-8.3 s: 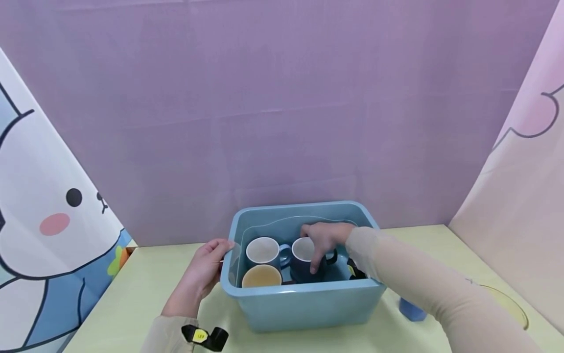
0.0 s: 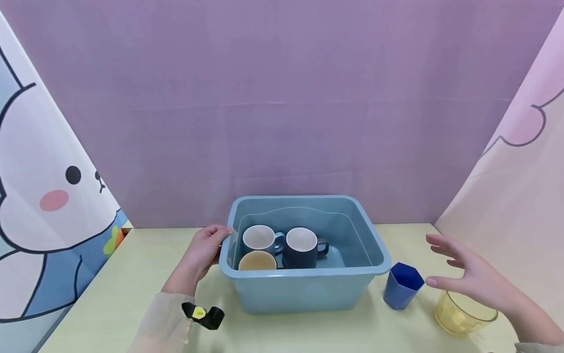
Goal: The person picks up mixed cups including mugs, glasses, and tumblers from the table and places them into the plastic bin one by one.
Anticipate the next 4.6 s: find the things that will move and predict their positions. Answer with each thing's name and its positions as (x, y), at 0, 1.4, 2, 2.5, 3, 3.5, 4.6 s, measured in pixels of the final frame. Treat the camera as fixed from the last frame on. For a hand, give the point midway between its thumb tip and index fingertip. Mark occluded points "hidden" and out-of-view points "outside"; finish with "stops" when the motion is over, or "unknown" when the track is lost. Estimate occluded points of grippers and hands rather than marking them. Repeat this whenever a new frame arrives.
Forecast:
yellow transparent glass: (464, 309) (464, 309) (464, 309) (464, 309) (464, 309) (462, 307) (466, 297)
right hand: (427, 258) (458, 271) (468, 281) (466, 285) (469, 289) (464, 297) (467, 285)

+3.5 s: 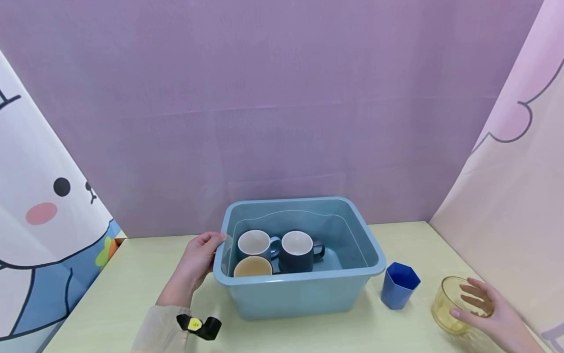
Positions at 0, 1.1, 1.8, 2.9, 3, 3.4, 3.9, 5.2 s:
yellow transparent glass: (460, 305) (463, 295) (459, 288) (455, 282) (455, 282) (453, 281) (453, 279) (432, 255)
right hand: (462, 295) (464, 282) (461, 276) (456, 272) (456, 272) (454, 272) (452, 270) (432, 247)

